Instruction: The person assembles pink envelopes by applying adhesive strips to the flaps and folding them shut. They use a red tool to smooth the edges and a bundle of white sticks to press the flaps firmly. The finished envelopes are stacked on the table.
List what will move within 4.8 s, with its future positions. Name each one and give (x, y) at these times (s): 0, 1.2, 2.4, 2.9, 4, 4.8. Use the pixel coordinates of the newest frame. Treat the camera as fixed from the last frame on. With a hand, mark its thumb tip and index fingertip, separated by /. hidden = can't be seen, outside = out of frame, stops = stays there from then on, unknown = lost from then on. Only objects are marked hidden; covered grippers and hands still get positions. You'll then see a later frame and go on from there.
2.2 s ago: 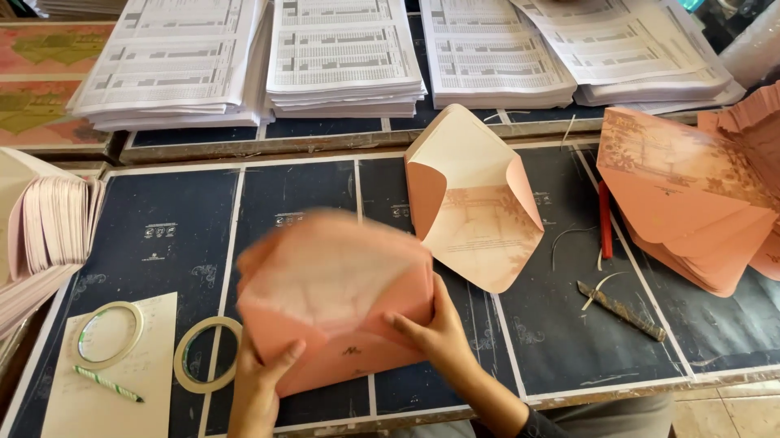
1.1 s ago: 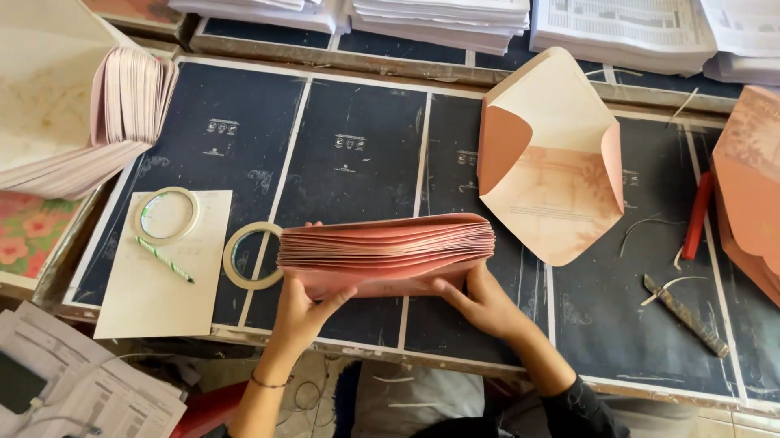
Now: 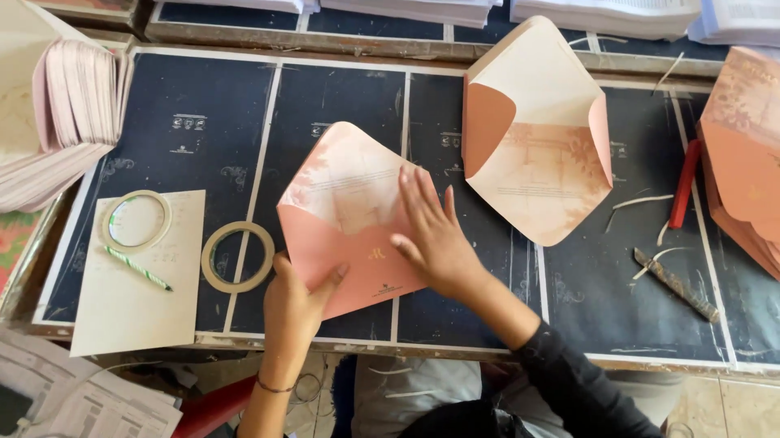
stack of folded pink envelopes: (356, 225) (370, 226) (379, 231) (377, 243) (364, 305) (422, 252)
left hand: (347, 267)/(295, 265) (323, 289)/(274, 226) (330, 287)/(300, 273) (438, 284)/(415, 226) (303, 283)/(279, 227) (383, 301)/(350, 275)
right hand: (386, 240)/(401, 179) (450, 257)/(476, 206) (442, 267)/(439, 256) (434, 270)/(452, 266) (471, 291)/(472, 265) (510, 277)/(508, 262)

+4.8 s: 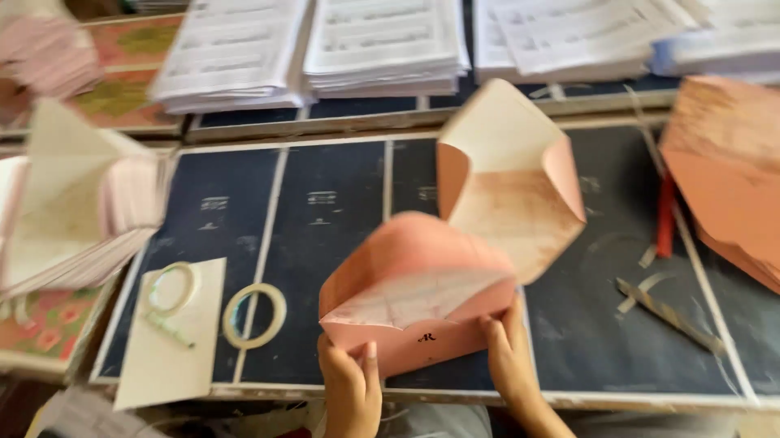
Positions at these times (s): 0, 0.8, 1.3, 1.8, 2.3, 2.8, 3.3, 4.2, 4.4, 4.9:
stack of folded pink envelopes: (418, 298) outside outside hidden hidden hidden hidden hidden hidden hidden
stack of unfolded pink and cream envelope blanks: (509, 176) (509, 176) (509, 176) (509, 176) (503, 180) (501, 186) (500, 195) (499, 211) (507, 226) (527, 265)
red utility knife: (665, 215) (665, 215) (665, 215) (665, 215) (664, 207) (554, 131) (549, 128) (456, 130) (464, 145) (508, 143)
left hand: (368, 345)/(340, 322) (621, 411)/(609, 361) (613, 408)/(610, 369) (534, 198)/(519, 164) (534, 199)/(510, 153) (527, 206)/(517, 169) (528, 225)/(518, 187) (522, 246)/(510, 211) (525, 250)/(520, 227) (571, 281)/(550, 267)
right hand: (491, 318)/(491, 304) outside outside (748, 372)/(760, 349) (642, 229)/(673, 217) (561, 144)/(562, 140) (551, 156)/(556, 143) (475, 139)/(470, 134) (484, 160)/(476, 156) (524, 160)/(527, 163)

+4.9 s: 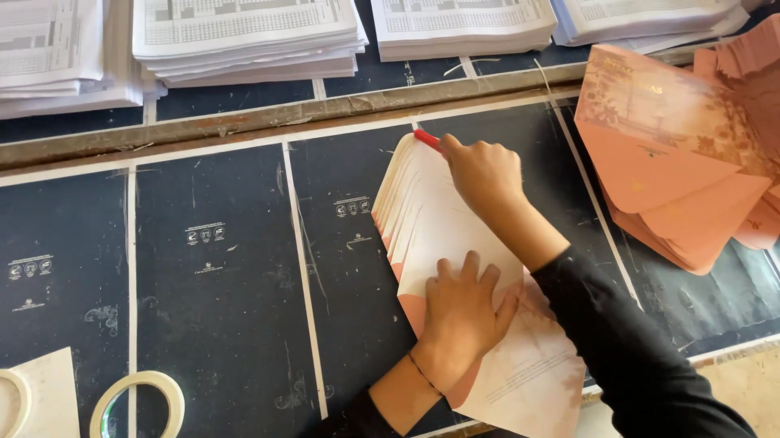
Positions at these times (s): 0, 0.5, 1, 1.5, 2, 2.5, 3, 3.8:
stack of unfolded pink and cream envelope blanks: (469, 280) (469, 280) (473, 293) (482, 304) (482, 309) (478, 303) (476, 298) (477, 294)
red utility knife: (431, 142) (496, 167) (449, 217) (446, 245) (408, 199) (524, 153) (505, 170) (478, 173)
left hand: (517, 297)/(491, 277) (517, 319)/(493, 277) (534, 340)/(512, 294) (538, 358)/(516, 319) (538, 356)/(516, 307) (556, 351)/(517, 291) (547, 339)/(506, 281) (548, 339)/(507, 277)
right hand: (449, 160)/(452, 161) (515, 176)/(519, 187) (488, 232)/(460, 215) (479, 271)/(453, 245) (444, 201)/(403, 192) (532, 179)/(533, 181) (508, 191)/(503, 190) (490, 188)/(495, 186)

